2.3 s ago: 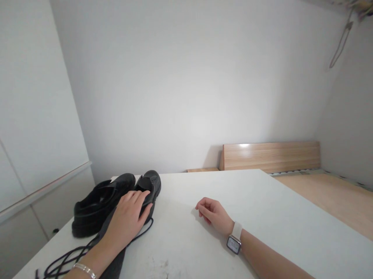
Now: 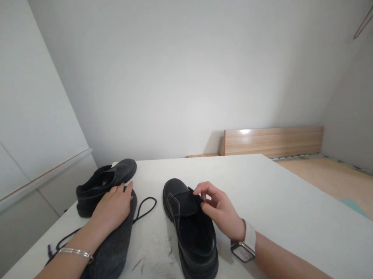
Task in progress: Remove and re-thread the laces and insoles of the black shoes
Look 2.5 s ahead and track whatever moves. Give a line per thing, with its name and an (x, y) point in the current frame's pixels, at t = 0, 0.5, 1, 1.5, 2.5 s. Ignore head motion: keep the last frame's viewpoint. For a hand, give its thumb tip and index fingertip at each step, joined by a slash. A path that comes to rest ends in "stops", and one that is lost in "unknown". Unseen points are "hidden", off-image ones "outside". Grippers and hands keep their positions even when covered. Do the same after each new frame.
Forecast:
black leather shoe: (189, 225) (189, 225) (189, 225) (189, 225) (188, 235)
gray felt insole: (118, 243) (117, 240) (118, 235) (174, 218) (255, 249)
left hand: (128, 195)/(130, 184) (135, 198)/(130, 181) (136, 183)/(135, 182) (151, 178)/(147, 171) (183, 202)/(188, 194)
right hand: (203, 209)/(195, 196) (201, 210)/(193, 196) (201, 211)/(194, 198) (201, 189)/(193, 184) (224, 210)/(222, 207)

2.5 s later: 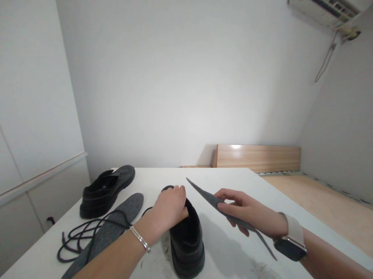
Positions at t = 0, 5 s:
left hand: (181, 204)/(185, 198) (177, 183)/(179, 191)

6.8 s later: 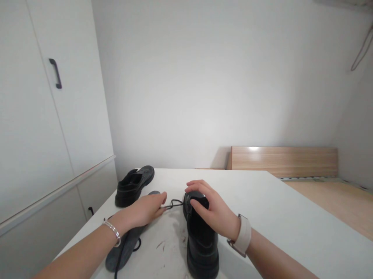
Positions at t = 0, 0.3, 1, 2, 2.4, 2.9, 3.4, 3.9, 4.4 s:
black leather shoe: (200, 232) (199, 226) (199, 226) (200, 240) stops
black shoelace: (170, 206) (178, 208) (150, 219) (154, 217) (157, 209) (169, 190) (183, 196) (188, 197) (184, 210)
left hand: (163, 209)/(162, 207) (175, 217)/(173, 215) (252, 254)/(245, 235) (147, 206)/(145, 210) (142, 200)/(145, 202) (163, 191)/(164, 195) (176, 185)/(176, 194) (131, 168)/(132, 147) (137, 154)/(149, 158)
right hand: (194, 200)/(186, 191) (198, 180)/(196, 180) (195, 183)/(190, 184) (193, 202)/(191, 204) (184, 213)/(182, 214) (175, 191)/(171, 202) (195, 196)/(189, 199) (237, 169)/(235, 167) (213, 203)/(212, 197)

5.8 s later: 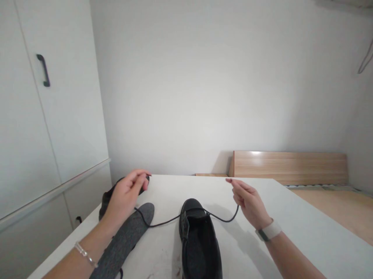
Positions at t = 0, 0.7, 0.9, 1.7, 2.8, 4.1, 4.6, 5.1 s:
left hand: (146, 175)/(149, 175) (177, 224)/(181, 223) (174, 222)/(179, 221) (180, 216)/(188, 211) (180, 216)/(188, 213) unknown
right hand: (232, 182)/(227, 183) (206, 215)/(208, 223) (206, 217)/(208, 222) (208, 216)/(205, 223) (211, 214)/(203, 216) (216, 220)/(205, 218) (204, 225)/(198, 223) unknown

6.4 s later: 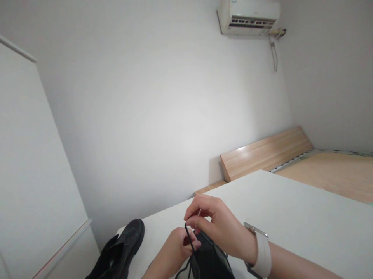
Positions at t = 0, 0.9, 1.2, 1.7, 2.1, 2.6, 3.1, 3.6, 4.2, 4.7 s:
black leather shoe: (210, 262) (210, 262) (210, 262) outside outside outside stops
black shoelace: (191, 244) (202, 220) (185, 250) (164, 253) hidden (167, 277) outside (205, 272) (205, 252) (205, 250)
left hand: (202, 243)/(195, 247) (198, 230)/(194, 223) (192, 222)/(208, 241) outside/(218, 252) (222, 270)/(219, 255) (180, 255)/(179, 241) (190, 230)/(185, 223) (128, 201)/(139, 189) (103, 243)/(114, 236) (185, 269)/(192, 263)
right hand: (188, 221)/(186, 224) (198, 169)/(195, 174) (198, 158)/(195, 162) (163, 160)/(160, 166) unknown

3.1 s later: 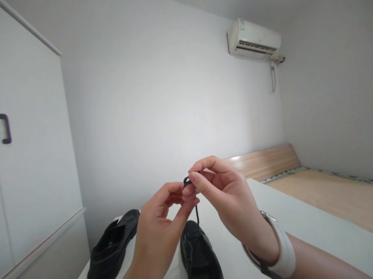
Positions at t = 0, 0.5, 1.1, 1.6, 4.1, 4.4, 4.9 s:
black shoelace: (196, 211) (202, 220) (196, 233) (196, 232) hidden (200, 225) (197, 221)
left hand: (196, 195)/(191, 194) (153, 177)/(156, 173) (116, 217)/(120, 216) (179, 244)/(185, 242) (186, 237)/(195, 238) (186, 206)/(188, 209) (194, 188)/(193, 190)
right hand: (188, 174)/(193, 176) (241, 156)/(238, 166) (249, 200)/(246, 205) (205, 228)/(209, 233) (205, 237)/(196, 239) (199, 200)/(198, 205) (197, 185)/(196, 187)

